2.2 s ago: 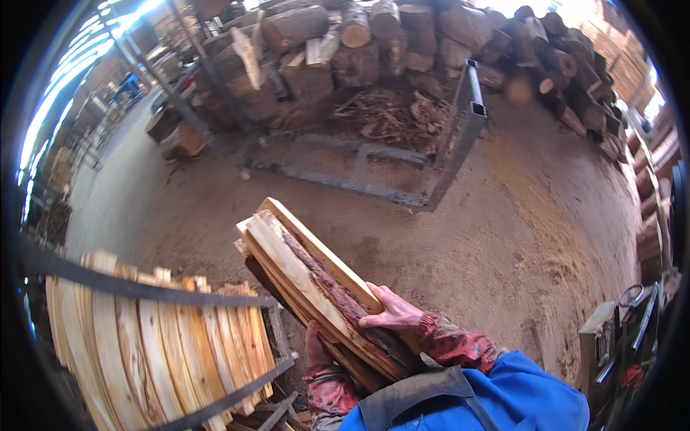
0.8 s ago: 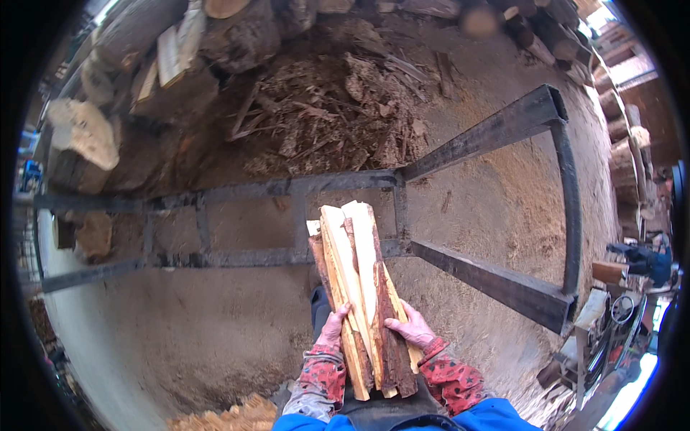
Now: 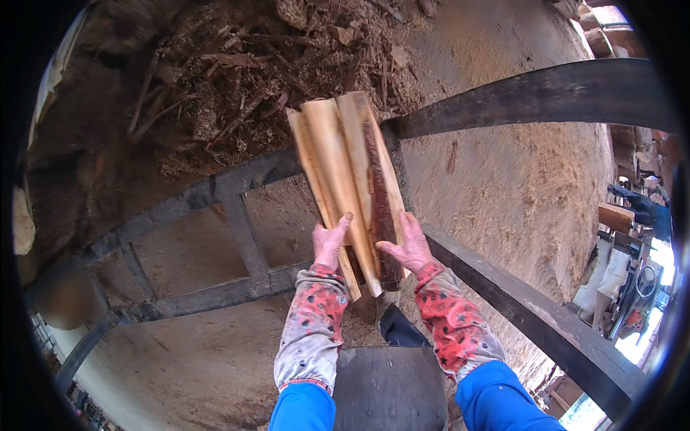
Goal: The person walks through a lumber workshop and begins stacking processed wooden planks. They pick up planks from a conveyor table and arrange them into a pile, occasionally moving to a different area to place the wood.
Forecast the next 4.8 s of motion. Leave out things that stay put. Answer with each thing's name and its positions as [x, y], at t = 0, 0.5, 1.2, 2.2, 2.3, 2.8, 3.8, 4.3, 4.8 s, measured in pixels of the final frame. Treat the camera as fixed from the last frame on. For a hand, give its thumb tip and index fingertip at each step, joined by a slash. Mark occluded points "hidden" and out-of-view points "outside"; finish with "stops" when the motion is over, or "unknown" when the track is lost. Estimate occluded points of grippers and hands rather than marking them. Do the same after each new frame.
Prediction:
left hand: [350, 216]/[330, 221] [335, 219]/[312, 215] [337, 218]/[315, 213] [312, 368]/[292, 350] [307, 380]/[287, 365] [306, 392]/[285, 377] [372, 318]/[362, 310] [433, 348]/[430, 343] [492, 340]/[492, 334]
right hand: [379, 247]/[404, 211] [375, 224]/[402, 193] [387, 219]/[415, 205] [371, 366]/[380, 351] [358, 374]/[367, 356] [421, 376]/[424, 364] [392, 403]/[384, 401] [404, 420]/[394, 418] [443, 426]/[434, 423]

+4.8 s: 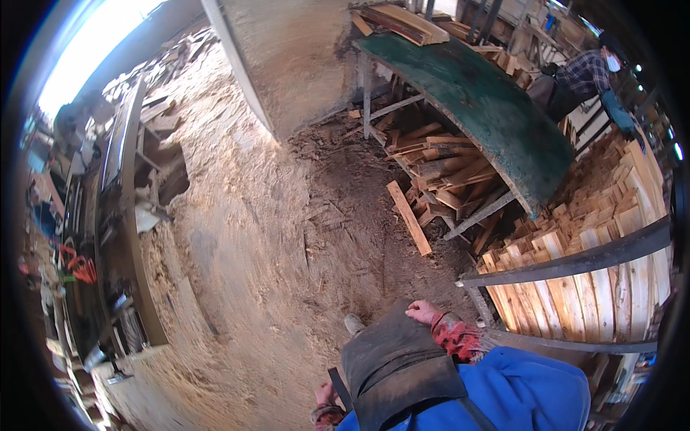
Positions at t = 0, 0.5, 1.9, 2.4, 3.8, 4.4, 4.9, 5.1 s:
short orange-brown plank: [361, 24] [361, 24] [361, 24] [361, 24] [363, 50] [359, 48] [361, 46] [359, 43]
long pale plank: hidden hidden hidden [370, 8] [370, 8] [364, 13] [363, 21] [362, 20]
left hand: [333, 379]/[332, 383] [308, 291]/[308, 295] [323, 130]/[323, 137] [342, 44]/[341, 49] [367, 60]/[368, 65] [364, 60]/[366, 62] [370, 57]/[370, 61] [370, 58]/[369, 59]
right hand: [404, 314]/[408, 311] [414, 232]/[417, 232] [472, 173]/[477, 172] [458, 111]/[467, 111] [386, 38]/[402, 37] [380, 44]/[382, 42] [376, 62]/[381, 56] [369, 63]/[377, 53]

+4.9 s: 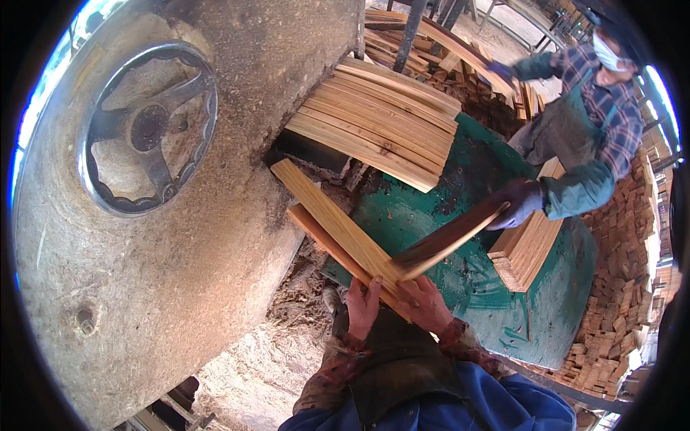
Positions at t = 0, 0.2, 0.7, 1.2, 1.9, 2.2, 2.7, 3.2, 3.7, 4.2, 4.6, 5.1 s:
short orange-brown plank: [347, 261] [338, 254] [337, 255] [355, 281] [356, 259] [350, 247] [346, 283] stops
long pale plank: [340, 232] [338, 233] [351, 239] [359, 259] [353, 246] [350, 241] [351, 279] [362, 280] stops
dark bark-faced plank: [451, 237] [418, 251] [414, 250] [361, 240] [362, 230] [363, 234] [366, 264] [373, 266] stops
left hand: [375, 280]/[371, 275] [374, 279]/[369, 272] [375, 278]/[372, 276] [383, 289]/[377, 287] [387, 274]/[379, 266] [400, 275]/[394, 262] [367, 272]/[364, 266] [361, 269]/[355, 267] stops
right hand: [400, 307]/[401, 282] [389, 313]/[391, 281] [433, 265]/[433, 234] [392, 268]/[396, 232] [374, 254]/[381, 237] [362, 267]/[375, 234] [375, 291]/[372, 254] [368, 294]/[370, 258] [366, 295]/[367, 259] [363, 280]/[363, 259] stops

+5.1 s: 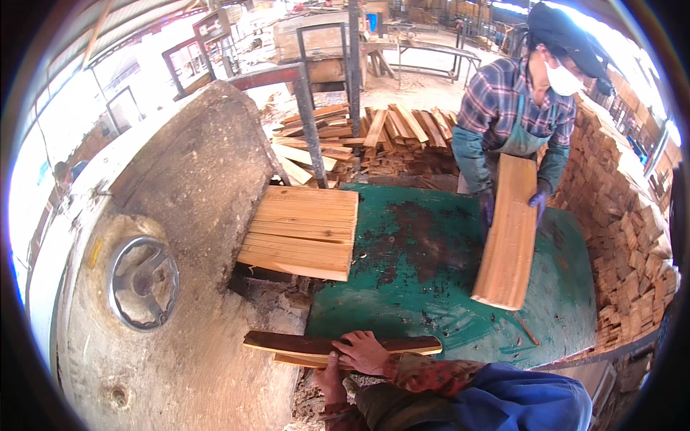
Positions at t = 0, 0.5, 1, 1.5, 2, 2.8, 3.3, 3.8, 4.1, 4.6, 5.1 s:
short orange-brown plank: [319, 364] [320, 363] [324, 361] [325, 362] [330, 362] [351, 363] stops
long pale plank: [326, 358] [322, 356] [324, 355] [325, 355] [331, 354] [342, 357] [336, 355] stops
dark bark-faced plank: [343, 347] [337, 348] [337, 348] [338, 348] [339, 347] [340, 347] [334, 345] [327, 342] [326, 342] [334, 344] [334, 346]
wide light plank: [291, 267] [291, 267] [291, 267] [291, 267] [291, 267] [318, 288] [299, 325] [293, 328] [294, 329] [303, 326] [295, 332]
right hand: [342, 358]/[334, 343] [346, 357]/[338, 342] [349, 356]/[339, 342] [349, 356]/[339, 341] [352, 358]/[343, 340] [379, 289]/[368, 274] [377, 314]/[372, 304] [370, 333]/[356, 309] [370, 331]/[358, 307] [367, 318]/[366, 304] [368, 323]/[365, 315]

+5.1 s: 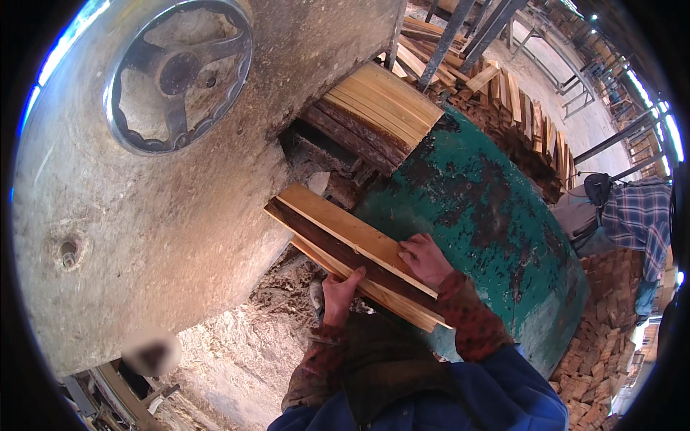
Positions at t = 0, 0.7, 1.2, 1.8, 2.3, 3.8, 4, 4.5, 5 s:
short orange-brown plank: [364, 291] [355, 284] [358, 285] [362, 288] [362, 286] [352, 284] stops
wide light plank: [356, 234] [351, 228] [349, 228] [366, 241] [374, 238] [388, 242] [392, 243] stops
narrow reddish bark strip: [349, 139] [353, 149] [347, 152] [377, 216] [364, 255] [357, 250] stops
right hand: [402, 254]/[403, 243] [394, 203]/[409, 185] [378, 189]/[388, 179] [438, 273]/[444, 258] [429, 317]/[439, 286] [397, 300]/[399, 274] stops

